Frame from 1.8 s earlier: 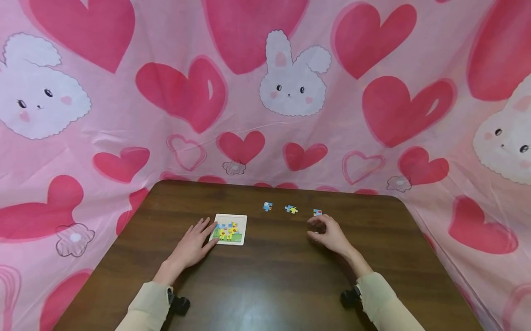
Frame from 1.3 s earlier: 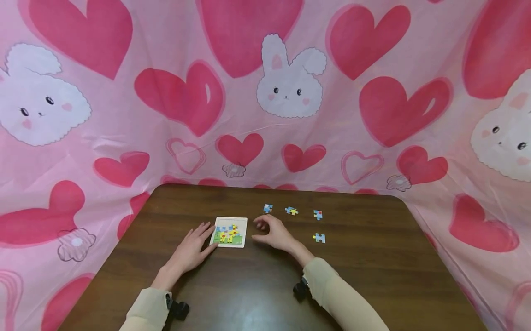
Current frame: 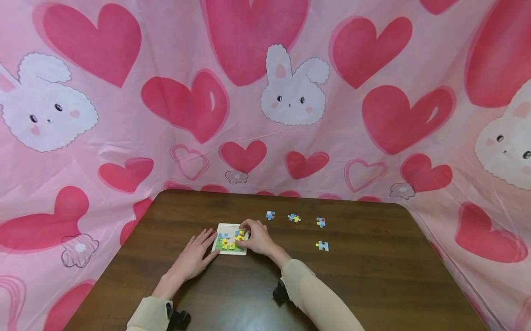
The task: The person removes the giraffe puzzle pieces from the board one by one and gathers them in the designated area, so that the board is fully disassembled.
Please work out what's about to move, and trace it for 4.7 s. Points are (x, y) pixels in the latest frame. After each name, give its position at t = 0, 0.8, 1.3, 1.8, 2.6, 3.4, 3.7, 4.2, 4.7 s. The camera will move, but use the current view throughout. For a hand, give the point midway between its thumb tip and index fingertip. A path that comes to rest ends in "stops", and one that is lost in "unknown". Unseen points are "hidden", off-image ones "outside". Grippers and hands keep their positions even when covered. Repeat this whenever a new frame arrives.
yellow and blue puzzle piece: (240, 234) (272, 225) (293, 231) (294, 239) stops
right hand: (236, 239) (269, 229) (290, 235) (291, 242) (281, 233) (230, 236) (224, 241) stops

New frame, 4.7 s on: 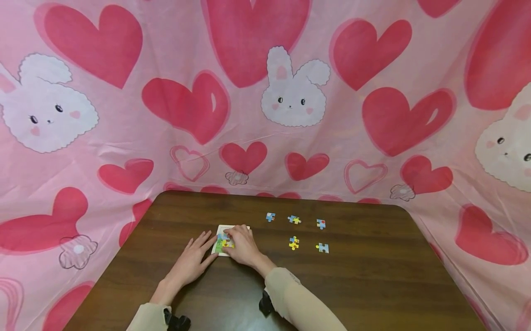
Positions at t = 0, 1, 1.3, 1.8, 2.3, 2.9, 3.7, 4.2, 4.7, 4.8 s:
blue puzzle piece with yellow corner: (223, 238) (225, 238) (225, 239) (231, 233) (246, 230) (264, 238) (264, 242) (269, 242) stops
right hand: (220, 243) (221, 243) (220, 244) (226, 238) (243, 234) (261, 240) (262, 245) (260, 244) (240, 249) (237, 251)

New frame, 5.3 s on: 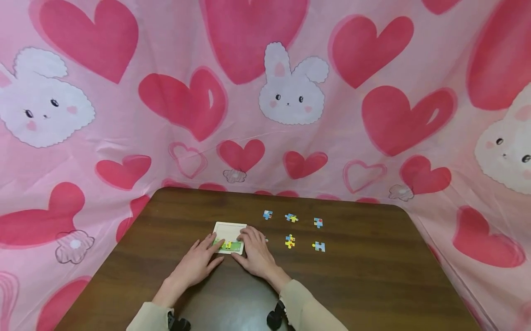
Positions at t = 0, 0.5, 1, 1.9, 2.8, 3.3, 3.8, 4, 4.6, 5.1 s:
green corner puzzle piece: (236, 246) (237, 245) (237, 245) (236, 246) (253, 241) (286, 246) (314, 260) (317, 263) (319, 270) (319, 273)
right hand: (233, 250) (234, 250) (234, 250) (234, 249) (251, 244) (286, 251) (313, 262) (316, 268) (318, 274) (318, 277)

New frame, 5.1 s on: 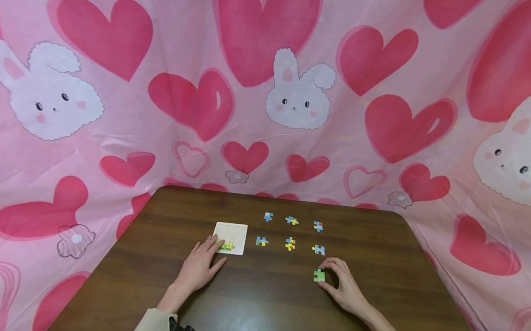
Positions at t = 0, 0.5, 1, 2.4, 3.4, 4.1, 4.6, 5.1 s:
yellow and green puzzle piece: (228, 246) (228, 246) (228, 246) (228, 246) (227, 246) (227, 245) (239, 242) (263, 248)
right hand: (318, 280) (318, 275) (287, 254) (228, 250) (224, 250) (224, 249) (235, 248) (261, 255)

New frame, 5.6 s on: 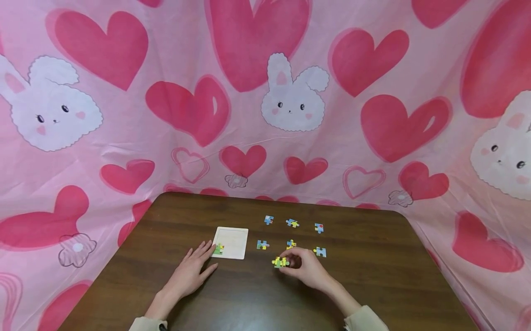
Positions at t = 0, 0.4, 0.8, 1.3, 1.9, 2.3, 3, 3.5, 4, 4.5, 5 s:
yellow and green puzzle piece: (280, 262) (289, 275) (291, 278) stops
right hand: (279, 269) (287, 281) (289, 284) (292, 273) (265, 253) (240, 255) (223, 255) (223, 254) (219, 254) stops

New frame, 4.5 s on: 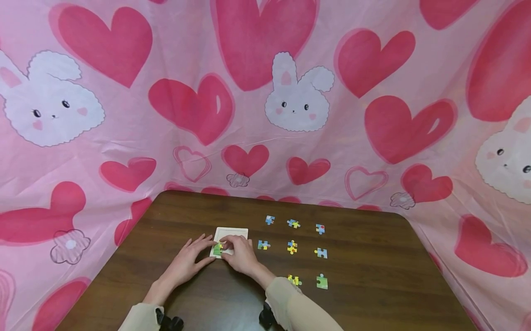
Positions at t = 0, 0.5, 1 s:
green and yellow corner puzzle piece: (218, 248) (218, 248) (233, 249)
right hand: (218, 252) (218, 252) (233, 254)

